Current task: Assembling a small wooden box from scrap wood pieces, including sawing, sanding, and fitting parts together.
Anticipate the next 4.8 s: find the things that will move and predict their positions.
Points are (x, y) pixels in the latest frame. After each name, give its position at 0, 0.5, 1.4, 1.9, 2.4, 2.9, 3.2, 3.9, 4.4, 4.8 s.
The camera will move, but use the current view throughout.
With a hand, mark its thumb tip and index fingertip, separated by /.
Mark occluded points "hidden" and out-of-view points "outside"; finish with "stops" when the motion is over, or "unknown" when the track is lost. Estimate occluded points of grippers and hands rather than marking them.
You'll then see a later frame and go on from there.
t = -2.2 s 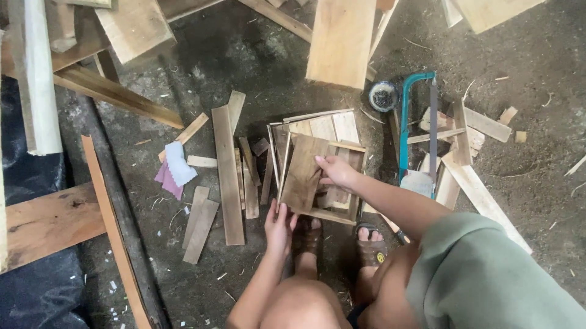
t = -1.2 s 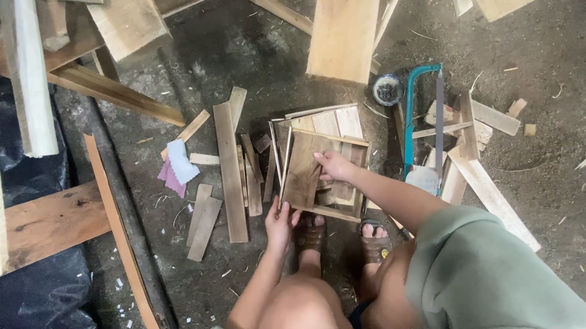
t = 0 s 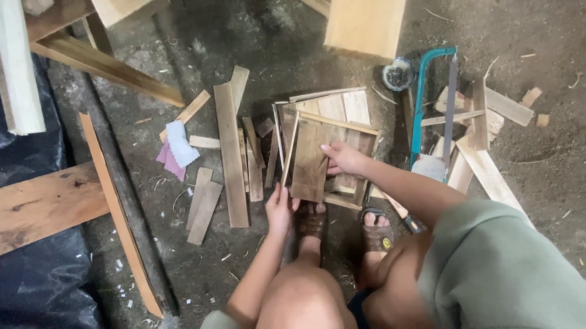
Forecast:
square wooden frame: (330, 160) (331, 159) (265, 174) (216, 174) (225, 177) (225, 177) (225, 177) (225, 177) (229, 176) (210, 187)
wide brown wooden plank: (311, 162) (316, 156) (365, 94) (361, 105) (341, 121) (255, 203) (174, 220) (178, 245) stops
short pale wooden plank: (348, 178) (348, 178) (348, 178) (348, 178) (348, 178) (348, 178) (348, 178) (348, 178) (342, 162) (348, 155)
left hand: (283, 188)/(277, 184) (287, 183)/(280, 176) (247, 214)/(244, 212) (223, 215)/(226, 212) (227, 214)/(236, 213) (280, 243)/(237, 199) (209, 229)/(171, 228) (205, 220)/(189, 217) (219, 207)/(213, 207) (199, 225)/(199, 221)
right hand: (324, 144)/(325, 149) (330, 139)/(332, 144) (387, 81)/(377, 89) (385, 89)/(376, 104) (360, 104)/(358, 121) (265, 196)/(270, 195) (280, 179)/(284, 174) (309, 181)/(315, 176) (340, 131)/(345, 135) (354, 160)/(372, 175)

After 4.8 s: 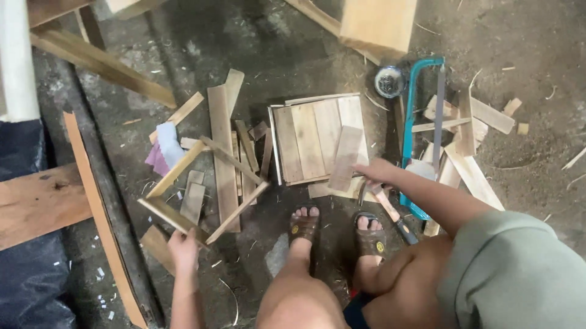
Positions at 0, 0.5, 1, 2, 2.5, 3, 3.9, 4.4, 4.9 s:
square wooden frame: (203, 190) (247, 168) (324, 157) (321, 147) (324, 143) stops
short pale wooden plank: (345, 158) (343, 157) (325, 145) (310, 148) (417, 100) (395, 140) (386, 146) stops
thin grey wooden slat: (191, 208) (191, 208) (191, 208) (191, 208) (191, 208) (191, 208) (185, 196) (280, 163) (296, 152)
left hand: (191, 229)/(190, 226) (228, 211)/(226, 203) (293, 182)/(286, 173) (294, 171)/(287, 161) (283, 179)/(279, 173) (209, 220)/(197, 214) (194, 213)/(190, 214) (280, 181)/(281, 176) (296, 168)/(289, 164)
right hand: (351, 163)/(368, 179) (345, 174)/(349, 177) (343, 164)/(340, 159) (321, 167)/(323, 164) (415, 123)/(420, 125) (414, 151)/(419, 158) (410, 150)/(419, 141) (396, 150)/(400, 136) (360, 141)/(368, 141)

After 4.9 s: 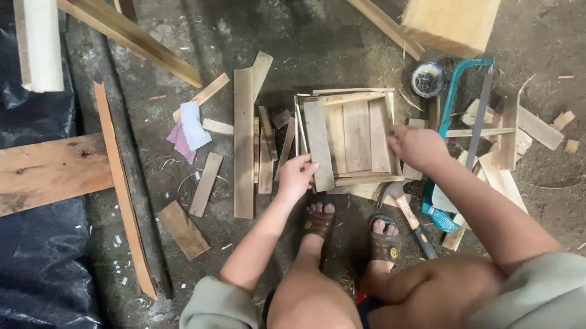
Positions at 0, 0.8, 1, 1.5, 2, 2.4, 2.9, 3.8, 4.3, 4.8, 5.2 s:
left hand: (316, 164)/(310, 158) (305, 156)/(288, 145) (317, 159)/(298, 136) (310, 153)/(299, 135) (332, 181)/(300, 137) (329, 175)/(302, 138) (328, 168)/(302, 138) (324, 168)/(301, 140) stops
right hand: (388, 143)/(397, 143) (321, 157)/(325, 134) (321, 156)/(324, 135) (327, 161)/(327, 146) (326, 162)/(324, 146) (329, 157)/(329, 143) (329, 158)/(330, 143) (330, 159)/(330, 145) (330, 159)/(330, 145) (330, 159)/(329, 146) (329, 159)/(331, 151)

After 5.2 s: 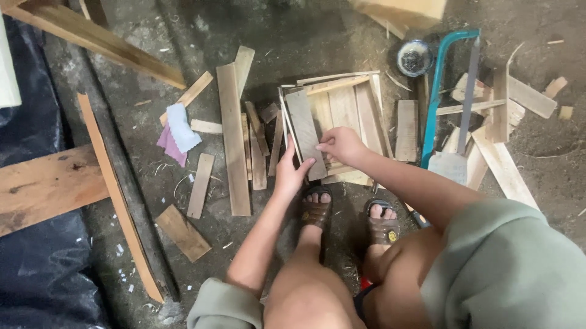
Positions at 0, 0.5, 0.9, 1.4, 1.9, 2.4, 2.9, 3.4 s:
thin grey wooden slat: (306, 135) (303, 135) (300, 135) (287, 140) (301, 135) (309, 131) stops
left hand: (315, 159)/(290, 134) (314, 155)/(284, 129) (311, 154)/(274, 119) (299, 160)/(264, 119) (312, 153)/(277, 113) (318, 151)/(285, 108) stops
right hand: (319, 148)/(321, 140) (394, 109)/(398, 108) (433, 86)/(421, 80) (399, 66)/(398, 59) (422, 61)/(413, 56) (432, 41)/(428, 43) (426, 70)/(417, 62) (409, 69)/(405, 66)

